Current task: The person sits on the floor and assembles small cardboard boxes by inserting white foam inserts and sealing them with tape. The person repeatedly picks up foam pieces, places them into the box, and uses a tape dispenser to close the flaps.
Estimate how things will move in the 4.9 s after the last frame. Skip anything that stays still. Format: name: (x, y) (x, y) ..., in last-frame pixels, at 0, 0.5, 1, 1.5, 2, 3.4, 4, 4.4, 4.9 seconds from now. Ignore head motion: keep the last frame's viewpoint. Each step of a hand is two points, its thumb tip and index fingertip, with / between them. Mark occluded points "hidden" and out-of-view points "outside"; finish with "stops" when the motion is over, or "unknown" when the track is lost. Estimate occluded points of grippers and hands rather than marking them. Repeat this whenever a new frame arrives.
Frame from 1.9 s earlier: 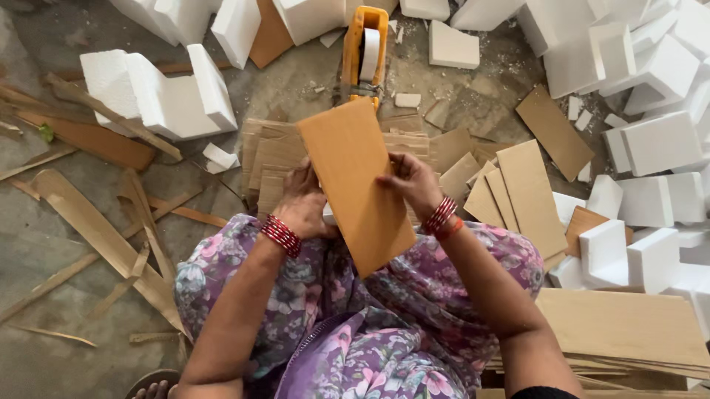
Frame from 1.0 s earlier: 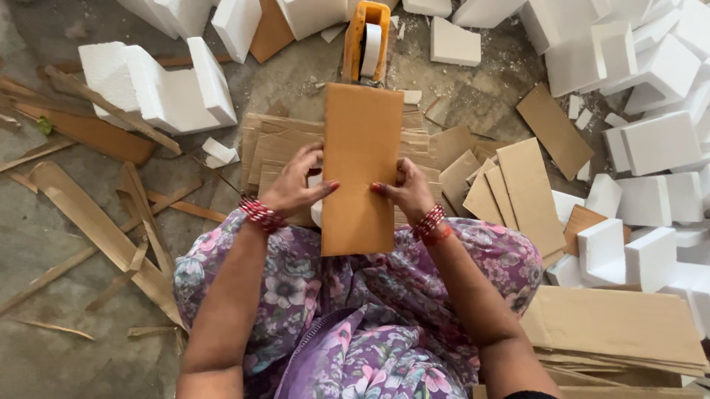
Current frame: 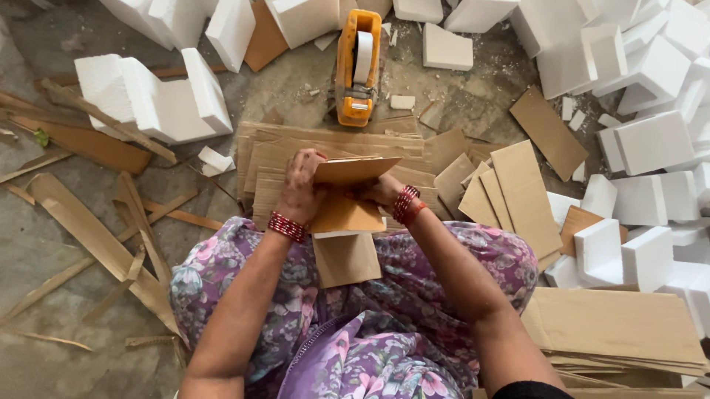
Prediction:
white U-shaped foam insert: (346, 231) (349, 217) (350, 214) (354, 219) (349, 198) (350, 193) (358, 188) stops
left hand: (323, 185)/(325, 162) (333, 179)/(323, 164) (337, 182)/(348, 168) (330, 181)/(345, 168) (346, 183)/(344, 172) (331, 166)/(352, 153) (340, 168)/(358, 148) stops
right hand: (354, 196)/(346, 181) (345, 204)/(348, 182) (353, 196)/(353, 185) (349, 206)/(339, 201) (333, 192)/(326, 194) (391, 101)/(386, 100) (385, 140)/(384, 144) (372, 191)/(373, 190) (370, 168)/(378, 163)

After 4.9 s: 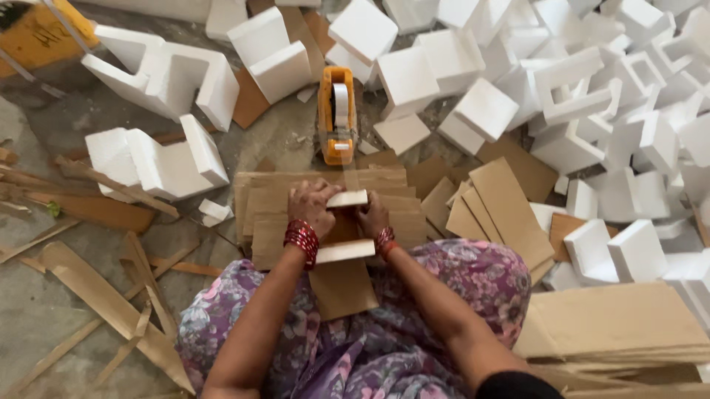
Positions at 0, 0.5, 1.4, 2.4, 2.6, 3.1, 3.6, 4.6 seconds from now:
white U-shaped foam insert: (346, 225) (345, 224) (345, 223) (350, 218) (356, 217) (354, 214) (360, 221) (361, 221)
left hand: (323, 212)/(341, 190) (321, 208)/(339, 187) (323, 203)/(341, 190) (318, 200)/(329, 182) (330, 195)/(337, 177) (338, 193)/(341, 174) (332, 203)/(346, 181) (344, 205)/(339, 187)
right hand: (356, 205)/(363, 200) (347, 147)/(344, 159) (337, 182)/(345, 172) (382, 182)/(378, 165) (348, 128)/(354, 128) (350, 145)/(347, 151) (359, 219)/(357, 222) (360, 167)/(359, 174)

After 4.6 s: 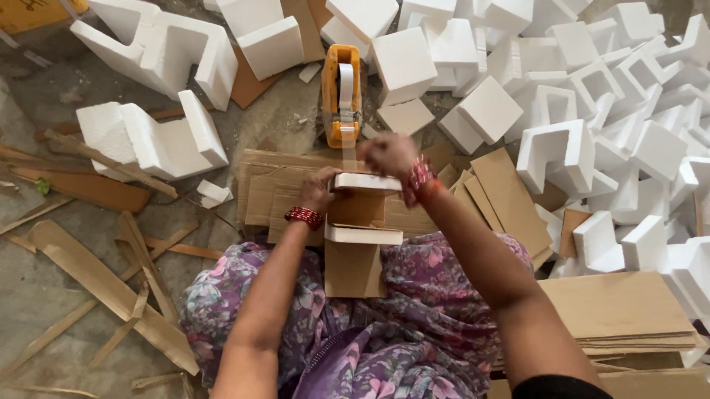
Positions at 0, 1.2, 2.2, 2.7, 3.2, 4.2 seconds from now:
orange-brown cardboard sheet: (358, 208) (355, 205) (353, 208) (349, 198) (330, 195) (337, 186)
white U-shaped foam insert: (365, 208) (361, 205) (357, 213) (349, 195) (332, 193) (338, 185)
tan cardboard strip: (354, 269) (353, 265) (350, 269) (389, 203) (332, 153) (335, 147)
left hand: (348, 191)/(344, 173) (342, 179)/(329, 167) (322, 220)/(306, 211) (335, 209)/(312, 168) (309, 175)/(328, 153) (314, 168)/(334, 146)
right hand: (366, 153)/(365, 160) (344, 168)/(356, 166) (361, 196)/(367, 178) (368, 192)/(376, 207) (339, 184)/(332, 148) (351, 111)/(351, 114)

